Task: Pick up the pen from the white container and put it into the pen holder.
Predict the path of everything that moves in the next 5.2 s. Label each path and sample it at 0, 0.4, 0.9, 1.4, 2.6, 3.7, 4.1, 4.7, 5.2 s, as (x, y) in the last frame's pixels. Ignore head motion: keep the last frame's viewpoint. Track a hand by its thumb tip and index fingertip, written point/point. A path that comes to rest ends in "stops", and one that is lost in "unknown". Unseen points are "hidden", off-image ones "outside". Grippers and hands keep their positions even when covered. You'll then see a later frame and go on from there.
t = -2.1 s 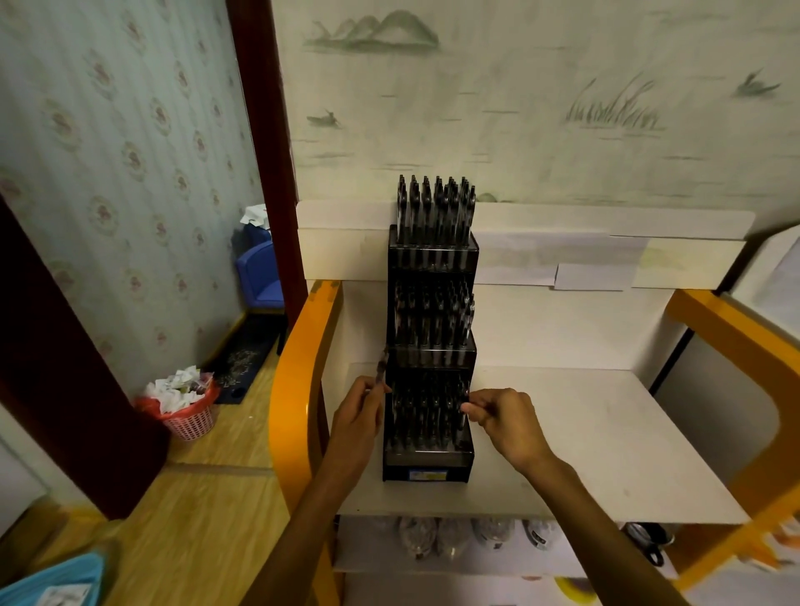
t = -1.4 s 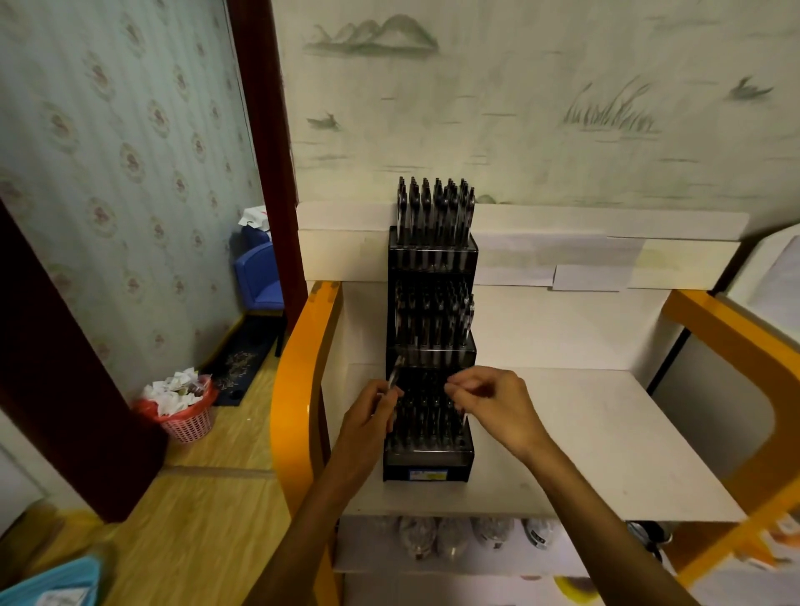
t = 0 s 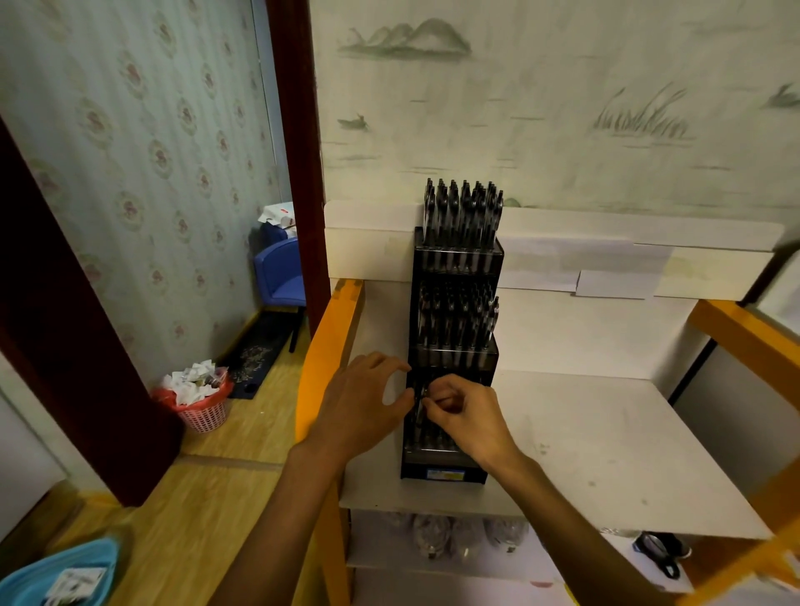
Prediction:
left hand: (411, 387)/(409, 362) (426, 381)/(423, 357) (614, 390)/(611, 359) outside outside outside outside outside outside
right hand: (425, 404)/(425, 393) (432, 420)/(435, 410) (636, 412)/(637, 388) outside outside outside outside outside outside

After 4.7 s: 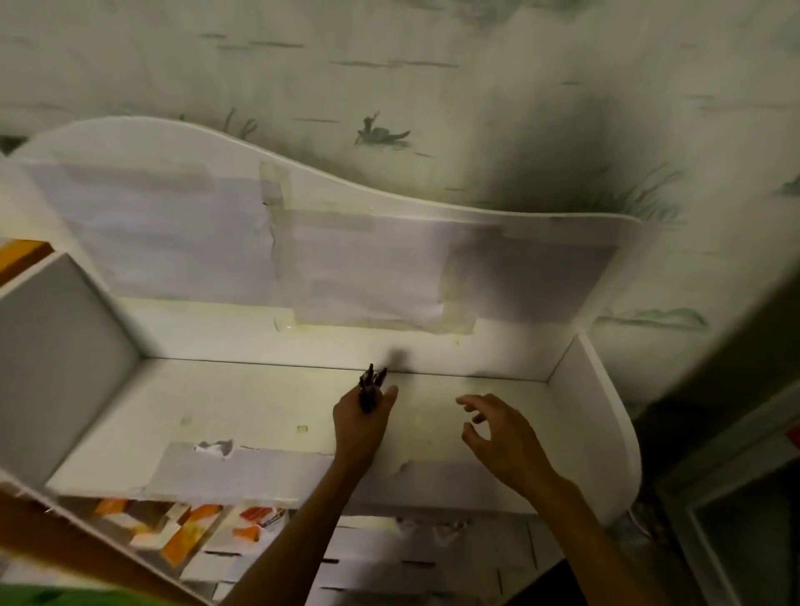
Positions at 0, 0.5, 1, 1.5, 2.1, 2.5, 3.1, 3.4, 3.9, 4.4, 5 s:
bunch of black gel pens: (370, 387) (359, 389) (202, 375) outside outside outside outside outside outside outside outside
left hand: (392, 390)/(379, 412) (373, 396)/(378, 420) (221, 392)/(212, 410) outside outside outside outside outside outside outside outside
right hand: (462, 425)/(456, 397) (455, 426)/(448, 398) (308, 390)/(299, 362) outside outside outside outside outside outside outside outside

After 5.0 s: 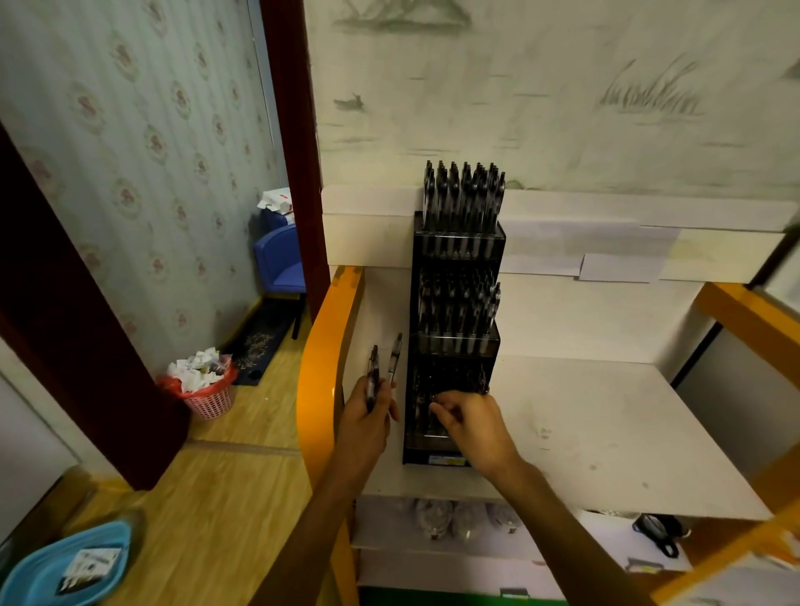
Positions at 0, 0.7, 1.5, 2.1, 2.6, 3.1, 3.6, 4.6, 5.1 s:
bunch of black gel pens: (379, 375) (397, 382) (385, 385) (383, 384) (391, 390) (411, 398) (403, 397) hidden hidden
black gel pen: (394, 360) (434, 380) (455, 397) (448, 412) (446, 421) hidden hidden hidden hidden
black gel pen: hidden hidden hidden (400, 366) (413, 373) (443, 387) (467, 394) (458, 420) hidden
black gel pen: hidden hidden hidden hidden hidden hidden hidden (418, 392) (447, 391)
left hand: (385, 384)/(397, 389) (412, 390)/(429, 405) (399, 397)/(399, 408) (396, 391)/(401, 395) (401, 392)/(416, 390) (427, 401)/(438, 406) (414, 403)/(419, 407) (425, 400)/(433, 403) (444, 403)/(460, 391)
right hand: (434, 402)/(431, 402) (452, 372)/(443, 362) (458, 380)/(459, 369) (448, 397)/(447, 387) (446, 405)/(446, 408) (453, 375)/(445, 375) (480, 364)/(480, 361) (458, 406)/(463, 406) (461, 383)/(455, 376)

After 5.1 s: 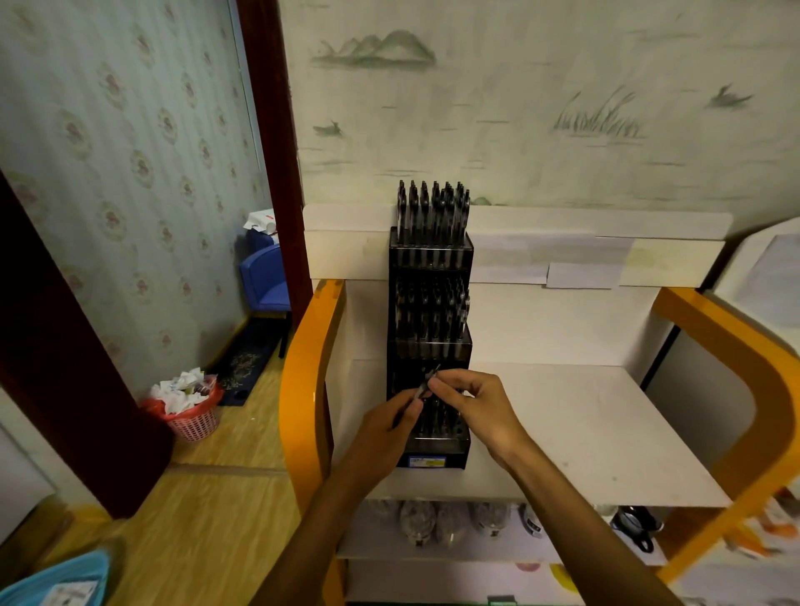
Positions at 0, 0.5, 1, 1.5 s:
black gel pen: (421, 390) (456, 395) (450, 410) (459, 410)
left hand: (419, 401)/(433, 390) (404, 400)/(400, 380) (392, 397)/(392, 381) (402, 362)/(403, 342)
right hand: (434, 382)/(429, 376) (460, 374)/(460, 367) (449, 402)/(451, 404) (458, 393)/(461, 400)

